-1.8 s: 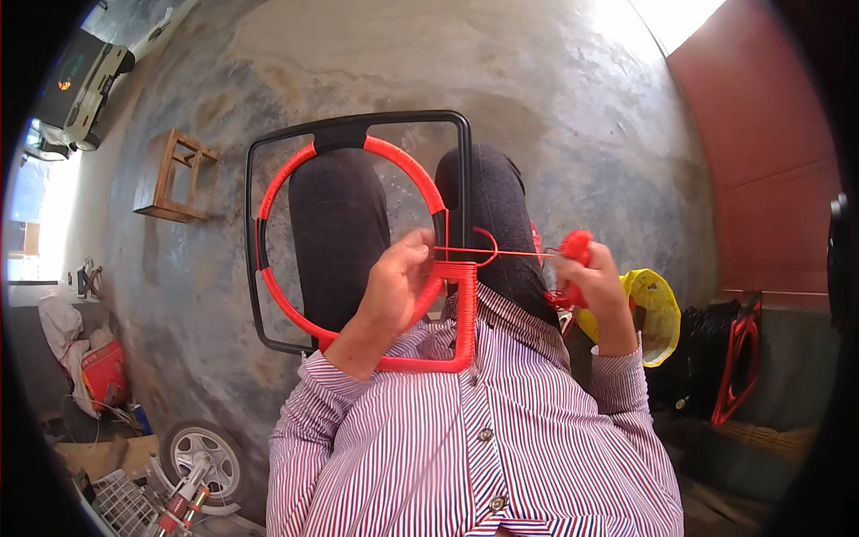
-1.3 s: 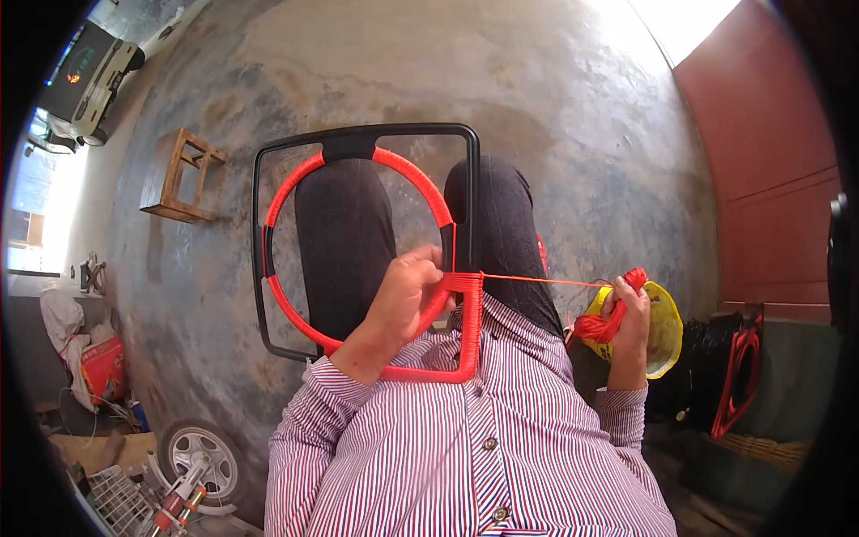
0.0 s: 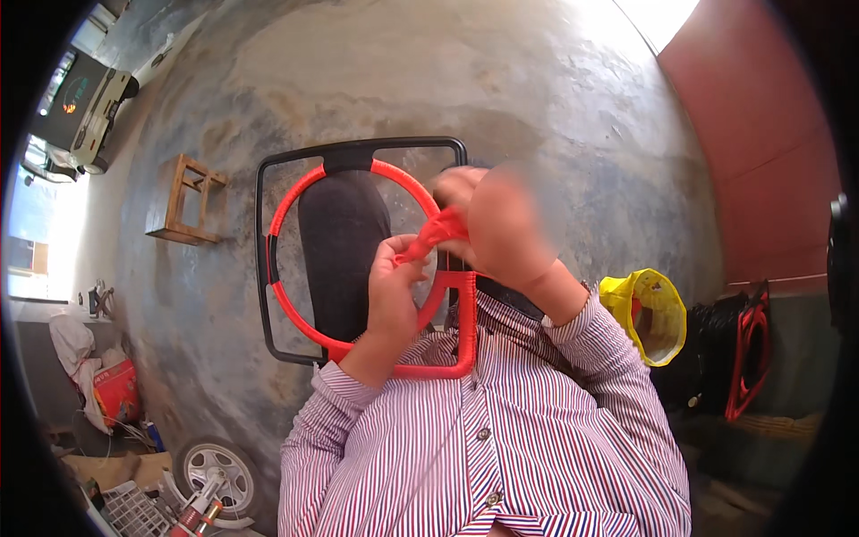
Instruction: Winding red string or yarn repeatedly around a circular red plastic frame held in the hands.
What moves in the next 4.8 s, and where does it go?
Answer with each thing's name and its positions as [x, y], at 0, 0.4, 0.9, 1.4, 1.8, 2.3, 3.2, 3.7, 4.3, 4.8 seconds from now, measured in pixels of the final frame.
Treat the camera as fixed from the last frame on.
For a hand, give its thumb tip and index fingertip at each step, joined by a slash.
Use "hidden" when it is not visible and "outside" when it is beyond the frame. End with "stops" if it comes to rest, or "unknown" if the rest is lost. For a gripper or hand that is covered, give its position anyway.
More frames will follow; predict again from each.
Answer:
bundle of red string: [438, 232] [427, 237] [626, 266] [530, 287] [569, 282] [672, 243] [495, 303] [464, 261] [455, 265] [512, 283]
left hand: [420, 260]/[419, 239] [441, 271]/[454, 245] [436, 269]/[452, 256] [442, 272]/[452, 251] [449, 273]/[445, 269] [432, 248]/[450, 250] [427, 244]/[447, 244] [400, 238]/[408, 237] [431, 279]/[421, 252] [406, 244]/[410, 233]
right hand: [451, 237]/[446, 199] [479, 279]/[476, 248] [676, 269]/[661, 250] [513, 279]/[514, 269] [546, 279]/[554, 265] [678, 221]/[680, 202] [460, 287]/[469, 221] [479, 239]/[481, 197] [446, 271]/[434, 239] [520, 282]/[529, 272]

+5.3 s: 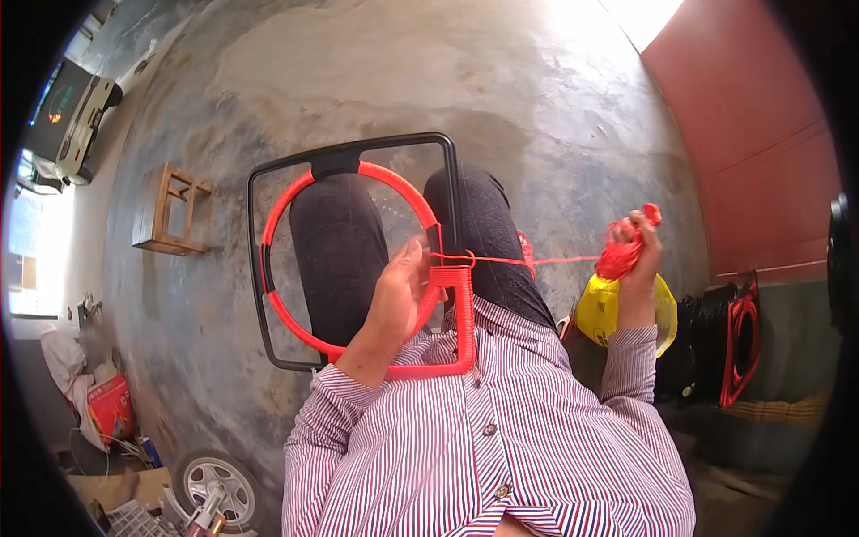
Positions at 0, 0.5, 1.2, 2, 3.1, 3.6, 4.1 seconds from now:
bundle of red string: [625, 246] [524, 271] [525, 288] [513, 214] [416, 234] [551, 242] [574, 238]
left hand: [411, 240]/[441, 233] [420, 262]/[444, 248] [427, 271]/[438, 259] [414, 263]/[424, 249] [433, 273]/[438, 241] [433, 260]/[442, 242] [433, 260]/[446, 242]
right hand: [636, 224]/[630, 224] [505, 264]/[512, 265] [509, 279]/[515, 283] [519, 225]/[518, 197] [481, 264]/[477, 246] [613, 230]/[592, 222] [631, 211]/[615, 206]

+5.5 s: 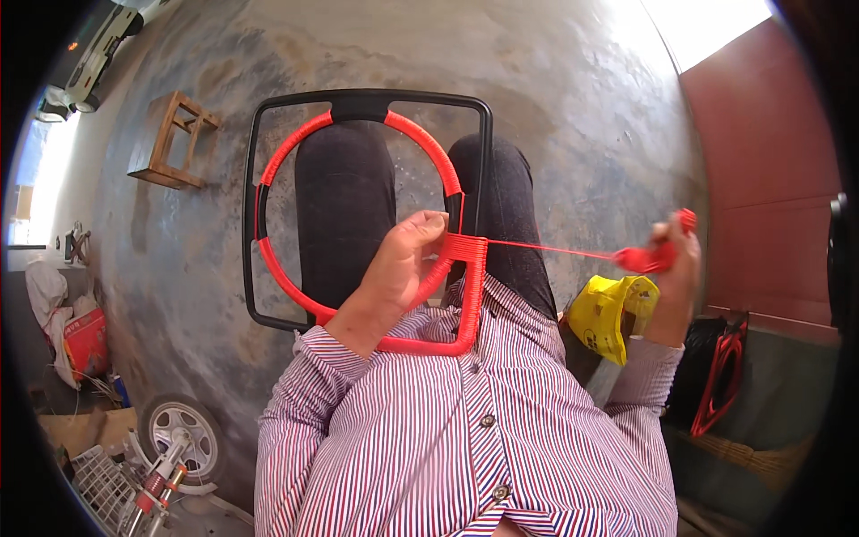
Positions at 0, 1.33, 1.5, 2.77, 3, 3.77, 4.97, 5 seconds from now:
bundle of red string: [658, 248] [483, 236] [452, 219] [529, 277] [585, 260] [574, 308] [462, 178] [453, 175]
left hand: [437, 217]/[453, 219] [419, 219]/[419, 207] [445, 245]/[446, 232] [428, 221]/[459, 208] [430, 226]/[459, 216] [436, 240]/[446, 234] [431, 235]/[435, 208] [435, 236]/[439, 208]
right hand: [676, 225]/[672, 225] [507, 224]/[515, 171] [473, 239]/[458, 198] [501, 262]/[505, 258] [571, 232]/[574, 245] [560, 288]/[564, 302] [498, 200]/[517, 165] [498, 211]/[513, 179]

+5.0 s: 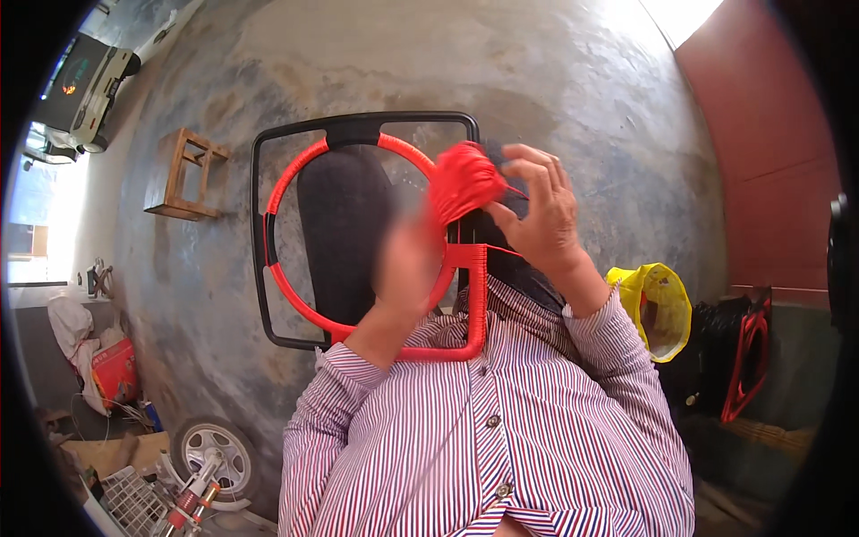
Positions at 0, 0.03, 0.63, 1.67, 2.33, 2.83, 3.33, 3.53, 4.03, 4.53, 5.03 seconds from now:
bundle of red string: [458, 187] [448, 185] [565, 242] [570, 251] [688, 228] [530, 294] [499, 253] [449, 227] [487, 232] [644, 205] [530, 259]
left hand: [434, 245]/[434, 218] [438, 246]/[439, 218] [444, 238]/[456, 230] [448, 240]/[452, 237] [441, 229]/[460, 229] [431, 220]/[465, 217] [433, 231]/[434, 218] [429, 238]/[419, 219] [415, 238]/[422, 221] [435, 229]/[446, 207] [439, 240]/[465, 223]
right hand: [492, 204]/[504, 167] [494, 215]/[503, 181] [623, 241]/[608, 229] [563, 241]/[564, 229] [716, 219]/[711, 217] [498, 280]/[493, 211] [507, 227]/[518, 166] [482, 238]/[474, 196] [514, 238]/[523, 227] [673, 173]/[660, 177] [500, 247]/[502, 244]

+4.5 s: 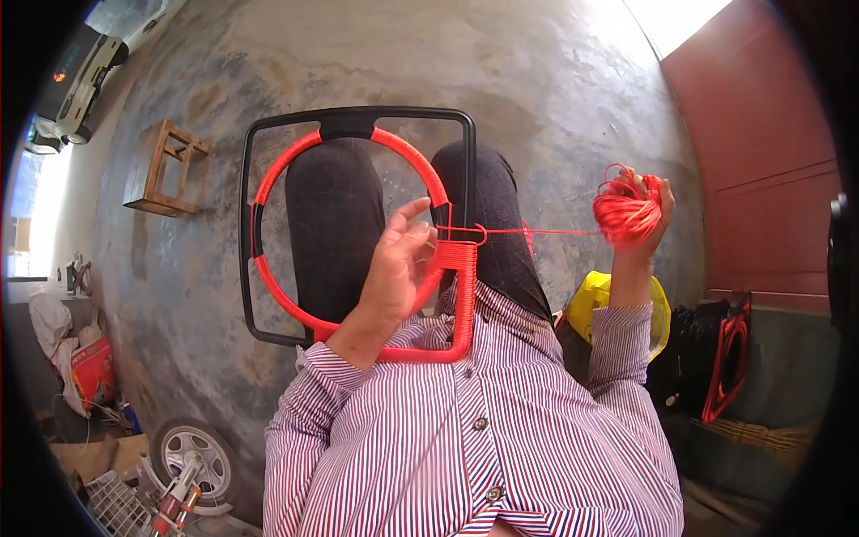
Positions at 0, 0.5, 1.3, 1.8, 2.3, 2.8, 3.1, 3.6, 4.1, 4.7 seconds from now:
bundle of red string: [628, 211] [514, 261] [525, 296] [512, 283] [501, 282] [521, 283] [555, 272] [617, 261] [424, 230] [423, 212]
left hand: [420, 229]/[431, 208] [424, 241]/[450, 224] [429, 255]/[443, 249] [442, 263]/[461, 245] [429, 260]/[455, 247] [438, 233]/[446, 246] [432, 232]/[440, 243] [438, 238]/[452, 250] [423, 237]/[416, 211] [434, 251]/[444, 225]
right hand: [659, 181]/[645, 185] [485, 249]/[487, 246] [499, 285]/[513, 285] [480, 268]/[486, 266] [466, 266]/[469, 258] [498, 265]/[503, 269] [555, 242]/[546, 247] [635, 243]/[630, 239] [445, 228]/[434, 196] [486, 252]/[488, 234]

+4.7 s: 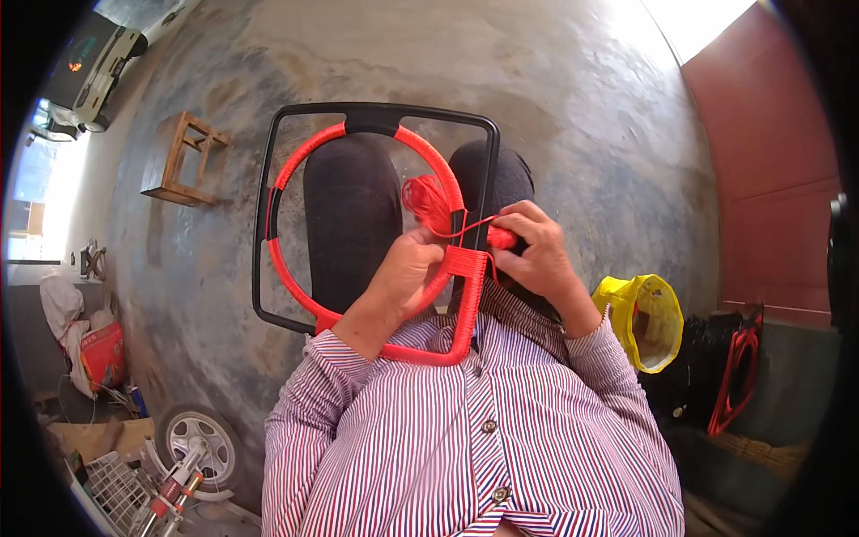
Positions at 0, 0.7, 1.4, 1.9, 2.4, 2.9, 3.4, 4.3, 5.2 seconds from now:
bundle of red string: [440, 209] [655, 268] [570, 283] [586, 263] [514, 282] [451, 252] [521, 276] [544, 262] [551, 273]
left hand: [449, 248]/[461, 223] [449, 242]/[461, 222] [450, 243]/[446, 238] [432, 220]/[460, 218] [442, 230]/[463, 229] [450, 257]/[447, 235] [420, 230]/[425, 209] [435, 235]/[464, 218] [442, 238]/[444, 235]
right hand: [502, 251]/[504, 234] [674, 238]/[670, 226] [570, 276]/[568, 261] [595, 276]/[580, 235] [490, 266]/[484, 216] [457, 253]/[442, 216] [544, 279]/[551, 267] [519, 250]/[527, 251] [529, 259]/[539, 265]

